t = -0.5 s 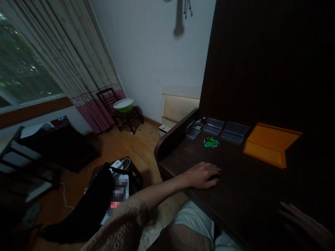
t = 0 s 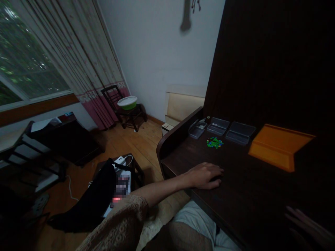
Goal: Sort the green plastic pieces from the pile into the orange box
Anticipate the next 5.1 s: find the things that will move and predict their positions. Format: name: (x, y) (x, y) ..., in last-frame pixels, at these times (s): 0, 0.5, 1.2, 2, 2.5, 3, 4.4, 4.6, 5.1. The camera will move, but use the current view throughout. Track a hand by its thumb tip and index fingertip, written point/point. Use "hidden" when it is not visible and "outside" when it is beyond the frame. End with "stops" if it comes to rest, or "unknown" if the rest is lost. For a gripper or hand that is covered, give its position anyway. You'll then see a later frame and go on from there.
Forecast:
left hand: (221, 184)/(223, 177) (232, 187)/(233, 180) (251, 178)/(260, 172) (244, 185)/(257, 172) (245, 184)/(257, 172) unknown

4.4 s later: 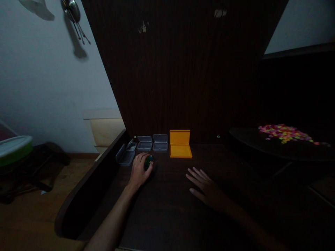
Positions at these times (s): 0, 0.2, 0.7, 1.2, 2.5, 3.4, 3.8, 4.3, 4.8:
pile of green and mixed-color plastic pieces: (148, 162) (147, 160) (148, 160) (150, 160) (179, 183) (182, 183) (180, 182) stops
left hand: (151, 163)/(151, 156) (150, 161)/(148, 154) (151, 161)/(149, 153) (154, 162)/(152, 154) (183, 187)/(187, 175) (186, 196)/(187, 169) (172, 190)/(172, 164) (171, 193)/(171, 168) (172, 190)/(172, 169)

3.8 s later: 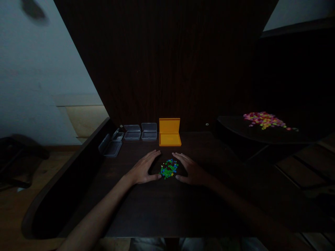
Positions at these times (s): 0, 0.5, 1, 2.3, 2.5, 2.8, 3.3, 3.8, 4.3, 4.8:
orange hinged box: (170, 132) (170, 132) (170, 132) (170, 132) (170, 132) (170, 132) (169, 133) (169, 137) (169, 143) (169, 144)
left hand: (161, 177)/(161, 153) (159, 180)/(160, 157) (161, 178)/(161, 158) (160, 152)/(161, 146) (160, 152)/(162, 143) (160, 152)/(163, 145) (160, 153)/(162, 145) (159, 154)/(160, 153) (158, 159)/(159, 159) (158, 158)/(159, 159)
right hand: (177, 177)/(172, 154) (176, 182)/(172, 155) (177, 184)/(171, 157) (184, 144)/(180, 147) (183, 137)/(180, 141) (181, 131)/(179, 133) (179, 132)/(177, 131) (179, 135)/(178, 136) (179, 139)/(179, 142) (179, 139)/(179, 142)

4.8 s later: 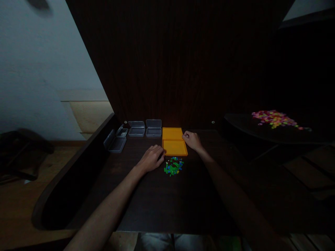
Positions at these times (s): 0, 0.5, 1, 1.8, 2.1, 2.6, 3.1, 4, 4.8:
pile of green and mixed-color plastic pieces: (173, 167) (175, 166) (176, 166) (176, 166) (176, 167) (177, 168) (178, 172) (179, 179) (176, 177)
left hand: (163, 155)/(164, 156) (171, 167)/(171, 161) (177, 172)/(180, 159) (177, 171)/(181, 159) (178, 173)/(180, 159) (182, 175)/(185, 160) (184, 178)/(188, 163) (184, 189)/(189, 170) (178, 192)/(184, 168)

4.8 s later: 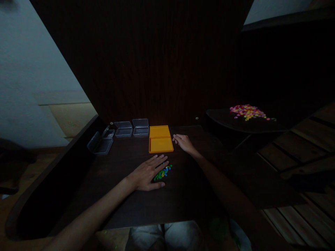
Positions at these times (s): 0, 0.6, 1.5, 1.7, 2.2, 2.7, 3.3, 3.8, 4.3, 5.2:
left hand: (164, 186)/(170, 163) (169, 185)/(173, 162) (175, 186)/(178, 164) (174, 188)/(178, 164) (156, 142)/(155, 146) (147, 165)/(146, 167) (146, 175)/(147, 171) (145, 174)/(148, 172) (146, 171)/(146, 171) (147, 146)/(149, 145)
right hand: (174, 135)/(173, 142) (174, 136)/(174, 142) (174, 136)/(174, 142) (174, 136)/(174, 142) (177, 134)/(175, 142) (178, 166)/(179, 164) (177, 168)/(177, 167) (175, 168)/(175, 168) (175, 164)/(175, 164) (170, 140)/(170, 140)

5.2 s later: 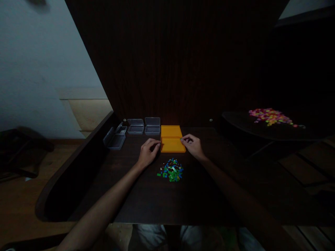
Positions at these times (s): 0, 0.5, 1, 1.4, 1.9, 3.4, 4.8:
left hand: (159, 145)/(161, 143) (167, 143)/(167, 145) (166, 145)/(169, 144) (162, 147)/(167, 146) (159, 173)/(162, 166) (158, 175)/(158, 175) (163, 156)/(163, 156)
right hand: (181, 140)/(181, 140) (179, 145)/(177, 147) (182, 145)/(178, 150) (176, 164)/(175, 166) (176, 170)/(175, 169) (184, 141)/(183, 139) (179, 146)/(178, 148)

